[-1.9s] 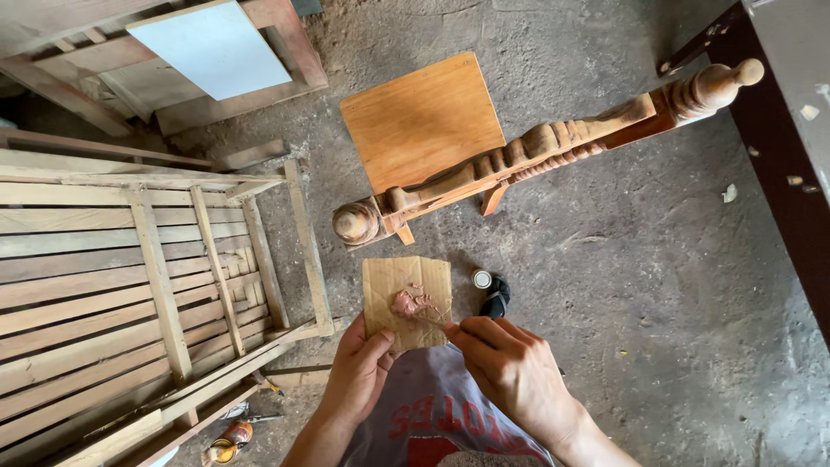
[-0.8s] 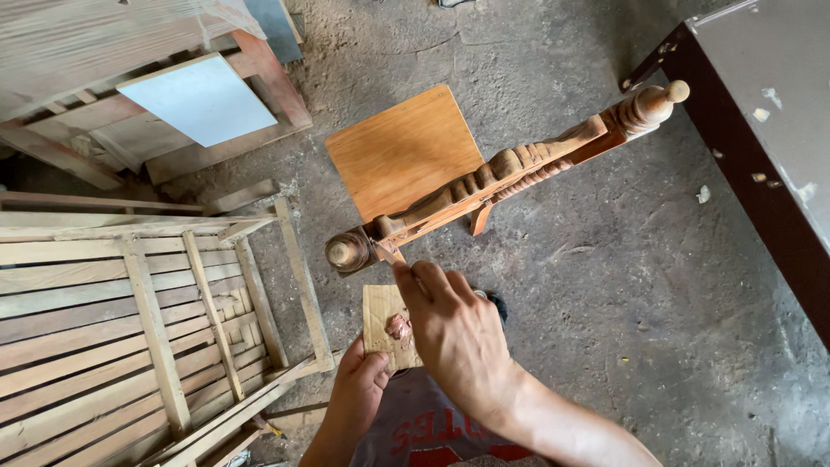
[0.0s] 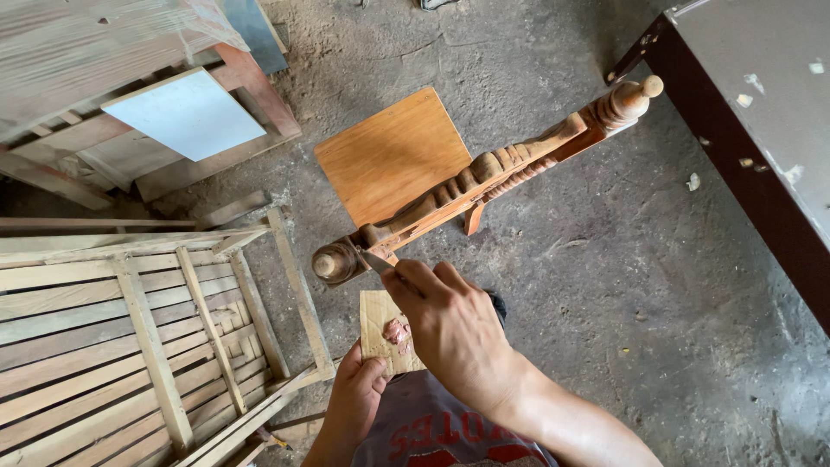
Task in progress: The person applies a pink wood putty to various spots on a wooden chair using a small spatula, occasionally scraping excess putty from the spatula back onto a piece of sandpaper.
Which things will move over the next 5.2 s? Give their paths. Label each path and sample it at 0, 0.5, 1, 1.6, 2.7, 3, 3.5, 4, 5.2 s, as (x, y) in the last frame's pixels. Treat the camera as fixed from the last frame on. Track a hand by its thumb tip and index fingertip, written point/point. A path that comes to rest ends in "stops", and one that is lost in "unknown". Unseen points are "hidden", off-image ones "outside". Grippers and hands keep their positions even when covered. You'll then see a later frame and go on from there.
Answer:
tan sandpaper square with pink putty: (390, 332) (390, 331) (385, 332) (392, 334) (391, 334) (391, 335) (390, 335) (401, 332) (407, 323)
small black-handled spatula knife: (384, 269) (382, 266) (372, 260) (376, 266) (384, 274) (383, 272) (365, 258) (382, 272) (448, 347)
right hand: (425, 296)/(395, 273) (430, 297)/(392, 265) (399, 320)/(384, 261) (414, 300)/(384, 267) (404, 316)/(387, 283) (409, 313)/(386, 280) (402, 298)/(373, 256) (414, 296)/(386, 275) (470, 366)/(457, 350)

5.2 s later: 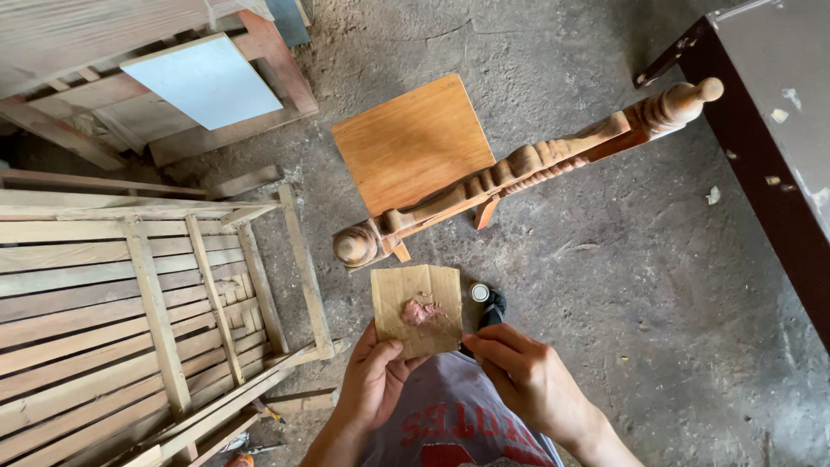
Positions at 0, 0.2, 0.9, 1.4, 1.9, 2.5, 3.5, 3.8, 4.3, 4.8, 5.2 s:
tan sandpaper square with pink putty: (416, 310) (433, 308) (424, 305) (398, 319) (413, 311) (422, 321) (412, 343) (408, 347) (411, 329) (470, 302) (477, 318)
small black-handled spatula knife: (460, 339) (475, 334) (561, 291) (436, 260) (418, 254) (442, 257) (419, 237) (423, 237) (523, 289) (616, 405) (643, 369)
left hand: (395, 342)/(402, 308) (414, 339)/(419, 305) (418, 343)/(414, 306) (393, 351)/(394, 318) (403, 343)/(409, 316) (412, 356)/(412, 327) (407, 380)/(403, 350) (402, 380)/(402, 349) (392, 346)/(401, 328) (447, 306)/(458, 308) (471, 343)/(471, 332)
right hand: (481, 359)/(469, 342) (511, 358)/(486, 338) (564, 305)/(555, 275) (450, 271)/(431, 244) (431, 256)/(409, 235) (450, 267)/(439, 244) (441, 243)/(426, 232) (441, 241)/(424, 232) (528, 297)/(524, 285) (612, 413)/(619, 402) (643, 373)/(647, 361)

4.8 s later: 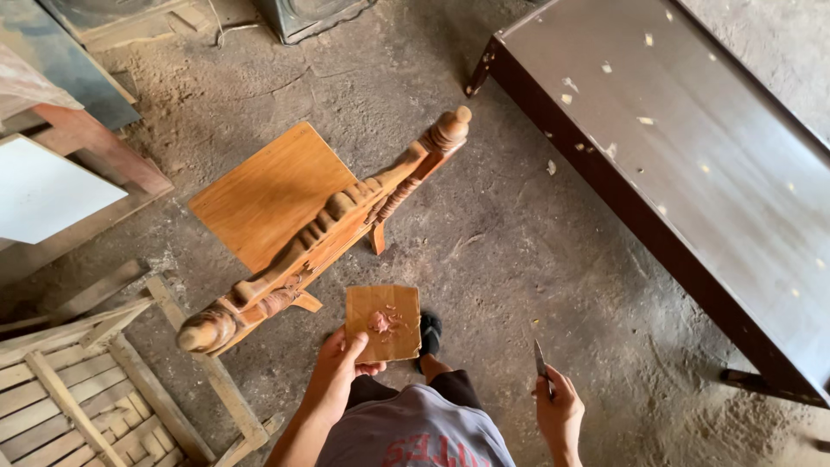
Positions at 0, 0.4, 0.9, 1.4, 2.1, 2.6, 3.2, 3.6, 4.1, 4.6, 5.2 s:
tan sandpaper square with pink putty: (383, 323) (396, 335) (444, 353) (491, 343) (452, 325) (353, 317) (343, 343) (340, 347) stops
small black-handled spatula knife: (542, 368) (551, 329) (567, 315) (563, 360) (521, 360) (453, 236) (455, 198) (444, 199) (452, 201) (453, 206) (441, 204)
left hand: (361, 335)/(374, 332) (396, 361)/(395, 351) (454, 384)/(454, 365) (506, 376)/(508, 365) (457, 361)/(461, 344) (344, 344)/(349, 336) (328, 365)/(332, 351) (324, 372)/(329, 354) (324, 370)/(330, 353) (324, 371)/(330, 354) (319, 373)/(325, 359)
right hand: (541, 377)/(545, 365) (552, 333)/(552, 321) (569, 322)/(567, 308) (582, 374)/(578, 361) (541, 373)/(531, 359) (457, 256)/(461, 238) (451, 220)/(463, 202) (437, 215)/(450, 199) (441, 220)/(459, 203) (444, 224)/(461, 206) (431, 221)/(447, 205)

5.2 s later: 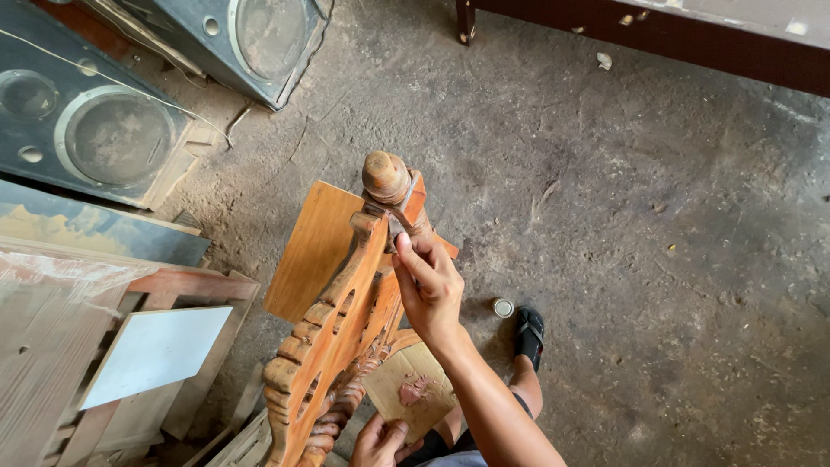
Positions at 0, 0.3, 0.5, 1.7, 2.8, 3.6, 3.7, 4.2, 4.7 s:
tan sandpaper square with pink putty: (410, 390) (404, 393) (405, 394) (411, 382) (394, 329) (395, 341) (395, 340) (399, 344) (400, 345)
left hand: (402, 427)/(404, 408) (403, 420)/(407, 405) (403, 421)/(408, 404) (402, 416)/(406, 401) (402, 354)/(412, 346) (401, 362)/(409, 349) (398, 363)/(407, 348) (396, 369)/(406, 360) (395, 370)/(406, 360)

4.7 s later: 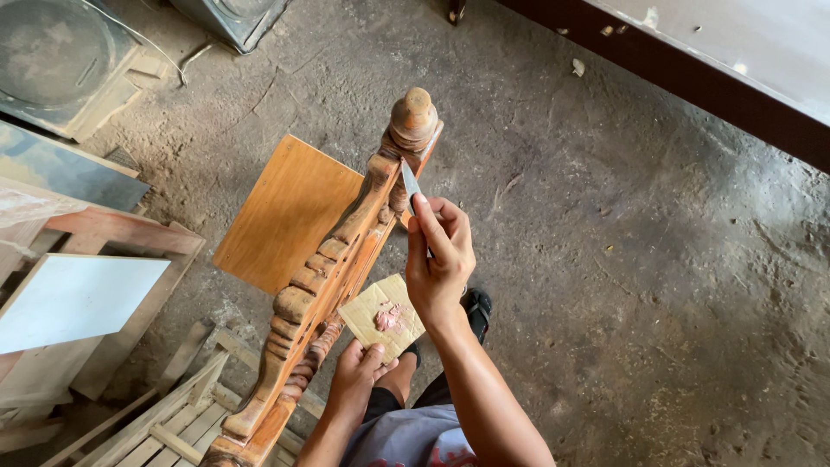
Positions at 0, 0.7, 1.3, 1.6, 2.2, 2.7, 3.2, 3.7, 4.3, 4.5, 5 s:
tan sandpaper square with pink putty: (383, 318) (381, 320) (385, 315) (386, 316) (378, 324) (382, 327) (389, 322) (436, 312) (379, 320) (383, 324) (407, 309)
small black-handled spatula knife: (414, 193) (401, 196) (422, 199) (422, 183) (398, 247) (404, 241) (395, 234) (387, 229) (391, 226) (403, 236) (512, 287)
left hand: (378, 342)/(387, 333) (376, 345)/(384, 332) (378, 344)/(388, 334) (378, 343)/(387, 332) (387, 341)/(394, 341) (396, 342)/(403, 337) (401, 341)/(408, 333) (403, 342)/(409, 334) (399, 340)/(406, 332) (398, 340)/(406, 333) (398, 336)/(405, 321)
right hand: (417, 219)/(419, 197) (397, 219)/(403, 196) (422, 224)/(423, 202) (424, 211)/(426, 187) (404, 249)/(401, 230) (407, 233)/(404, 213) (396, 225)/(394, 214) (392, 226)/(393, 210) (399, 219)/(397, 202) (404, 225)/(401, 206) (509, 296)/(510, 274)

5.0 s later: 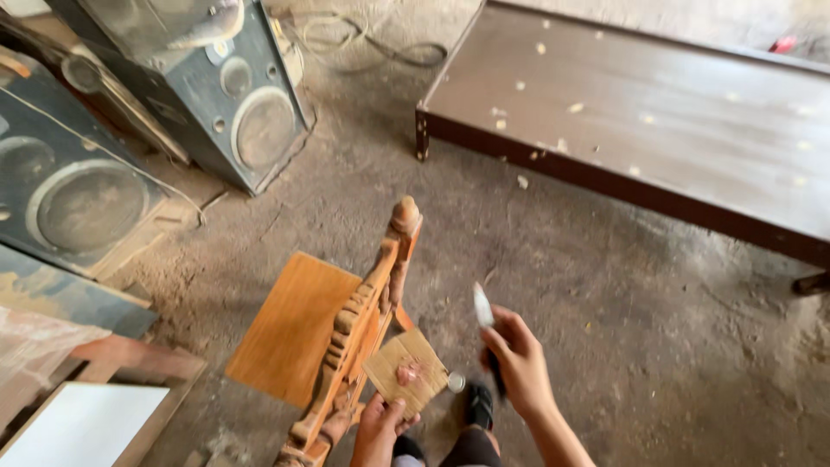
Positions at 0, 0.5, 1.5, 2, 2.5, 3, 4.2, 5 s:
tan sandpaper square with pink putty: (406, 371) (434, 316) (440, 304) (428, 331) (422, 333) (423, 328) (446, 321) outside
small black-handled spatula knife: (486, 324) (498, 345) (529, 303) (421, 266) (409, 258) (419, 267) (551, 306) (615, 359)
left hand: (400, 397)/(405, 383) (428, 350)/(438, 342) (454, 336)/(454, 322) (430, 359)/(436, 349) (418, 359)/(426, 357) (417, 355)/(425, 356) (454, 348)/(454, 341) outside
right hand: (484, 331)/(484, 315) (512, 361)/(505, 345) (549, 319)/(530, 301) (442, 286)/(427, 267) (427, 274)/(413, 257) (431, 273)/(422, 256) (562, 317)/(550, 310) (596, 367)/(606, 374)

